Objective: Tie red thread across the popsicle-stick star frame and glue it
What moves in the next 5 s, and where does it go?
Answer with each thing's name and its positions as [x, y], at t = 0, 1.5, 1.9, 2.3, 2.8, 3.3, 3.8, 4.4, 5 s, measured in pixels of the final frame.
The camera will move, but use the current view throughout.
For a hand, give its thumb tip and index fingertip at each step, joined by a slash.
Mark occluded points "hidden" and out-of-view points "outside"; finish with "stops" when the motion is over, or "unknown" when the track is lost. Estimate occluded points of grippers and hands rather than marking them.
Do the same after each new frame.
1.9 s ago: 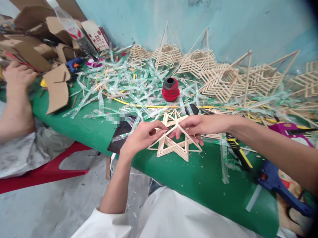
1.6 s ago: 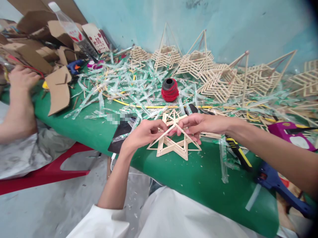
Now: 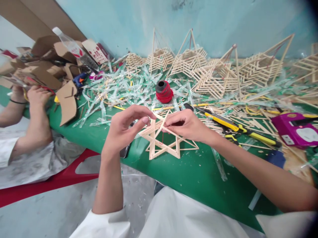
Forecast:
wooden stick star frame: [165, 136] [170, 140] [168, 140] [168, 138] [169, 139] [170, 139] [170, 139] [170, 137] [174, 137]
length of red thread: [163, 132] [165, 133] [165, 135] [164, 136] [163, 138] [163, 138] [164, 137] [164, 137] [167, 138]
left hand: [150, 118]/[152, 116] [153, 123]/[158, 130] [151, 124]/[156, 130] [155, 123]/[157, 130] [155, 126]/[156, 132] [156, 128]/[157, 134] [159, 126]/[158, 132] [158, 131]/[160, 134] [158, 129]/[159, 134]
right hand: [161, 131]/[163, 134] [168, 122]/[168, 129] [186, 118]/[186, 121] [181, 138]/[179, 129] [182, 136]/[181, 129] [183, 137]/[182, 129] [183, 136]/[181, 130] [183, 135]/[182, 129] [187, 133]/[185, 128]

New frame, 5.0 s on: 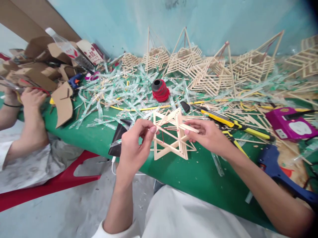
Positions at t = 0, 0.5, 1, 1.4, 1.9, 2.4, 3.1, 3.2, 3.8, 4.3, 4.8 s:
wooden stick star frame: [170, 134] [182, 132] [180, 139] [177, 140] [181, 142] stops
length of red thread: [162, 136] [169, 138] [173, 139] [172, 139] [176, 144] [176, 145] [178, 143] [178, 143] [182, 125] [178, 121] [153, 113]
left hand: [153, 127]/[155, 132] [153, 135]/[151, 133] [163, 143]/[165, 144] [153, 129]/[156, 126] [154, 123]/[156, 124] [157, 119]/[160, 121] [160, 116]/[161, 118] [159, 115]/[159, 115] [186, 106]/[180, 106] [176, 102]/[169, 106] [130, 104]/[124, 105]
right hand: [183, 130]/[182, 126] [194, 124]/[194, 121] [191, 130]/[187, 129] [192, 134]/[189, 130] [200, 139]/[195, 134] [205, 134]/[200, 133] [208, 131]/[203, 133] [210, 128]/[205, 130] [188, 120]/[191, 134] [179, 113]/[179, 121] [156, 107]/[152, 104]

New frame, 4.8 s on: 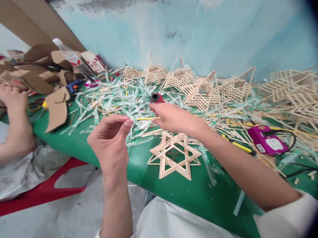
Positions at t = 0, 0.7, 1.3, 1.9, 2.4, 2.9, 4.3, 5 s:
length of red thread: [151, 126] [172, 147] [183, 145] [182, 148] [176, 154] [179, 155] [173, 153] [178, 154]
left hand: [131, 118]/[126, 119] [169, 139]/[171, 140] [170, 166]/[177, 159] [169, 161]/[176, 153] [172, 160]/[176, 158] [172, 167]/[179, 164] [162, 164]/[170, 160] [161, 163]/[171, 158]
right hand: [154, 120]/[150, 116] [179, 136]/[175, 145] [204, 135]/[200, 138] [191, 140]/[191, 147] [192, 140]/[194, 147] [198, 140]/[199, 146] [178, 146]/[181, 153] [211, 133]/[205, 138]

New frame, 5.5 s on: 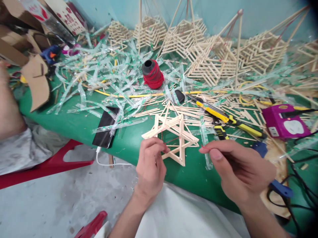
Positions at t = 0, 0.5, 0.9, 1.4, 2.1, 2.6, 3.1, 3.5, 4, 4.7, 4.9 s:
left hand: [155, 149]/[165, 150] [157, 147]/[165, 152] [157, 150]/[164, 153] [157, 148]/[163, 155] [157, 149]/[162, 156] [156, 150]/[160, 157] [158, 147]/[163, 155] [154, 154]/[157, 153] [161, 150]/[169, 149] stops
right hand: [208, 151]/[199, 154] [181, 152]/[179, 158] [183, 153]/[177, 156] [183, 128]/[182, 134] [177, 128]/[187, 133] [183, 131]/[189, 137] [168, 142]/[176, 145] [168, 143]/[166, 147] [167, 147]/[170, 149] [168, 145]/[170, 149] [171, 142]/[171, 146]

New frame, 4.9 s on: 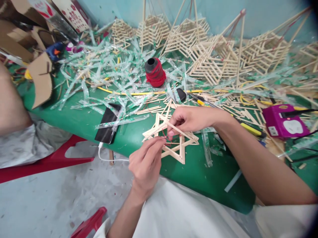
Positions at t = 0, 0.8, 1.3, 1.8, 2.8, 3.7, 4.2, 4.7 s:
length of red thread: [166, 138] [172, 127] [173, 127] [170, 126] [172, 124] [173, 128] [172, 127] [170, 129]
left hand: [160, 144]/[168, 143] [169, 134]/[174, 128] [170, 133]/[172, 128] [167, 137]/[170, 133] [170, 135]/[173, 128] [173, 137]/[177, 130] [171, 135]/[172, 130] [169, 136]/[163, 130]
right hand: [171, 138]/[171, 142] [173, 123]/[173, 126] [173, 124]/[171, 129] [173, 123]/[171, 129] [171, 121]/[173, 127] [172, 129]/[173, 132] [176, 121]/[167, 120] [184, 122]/[179, 115]

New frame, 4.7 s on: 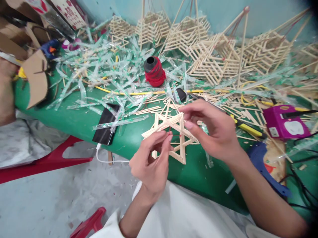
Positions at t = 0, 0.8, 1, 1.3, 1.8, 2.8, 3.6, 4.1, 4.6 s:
length of red thread: [170, 131] [173, 140] [172, 136] [171, 136] [168, 135] [167, 136] [167, 135] [168, 136] [163, 138]
left hand: [169, 138]/[164, 132] [169, 143]/[171, 139] [167, 142]/[165, 136] [166, 142]/[166, 137] [162, 140]/[161, 135] [164, 140]/[162, 135] [162, 144]/[160, 156] [163, 143]/[164, 155] [158, 149]/[156, 139]
right hand: [185, 124]/[180, 117] [178, 140]/[173, 142] [179, 139]/[174, 139] [176, 139]/[171, 136] [176, 137]/[171, 135] [169, 141]/[164, 137] [169, 140]/[162, 131] [166, 138]/[158, 135] [166, 140]/[162, 139]

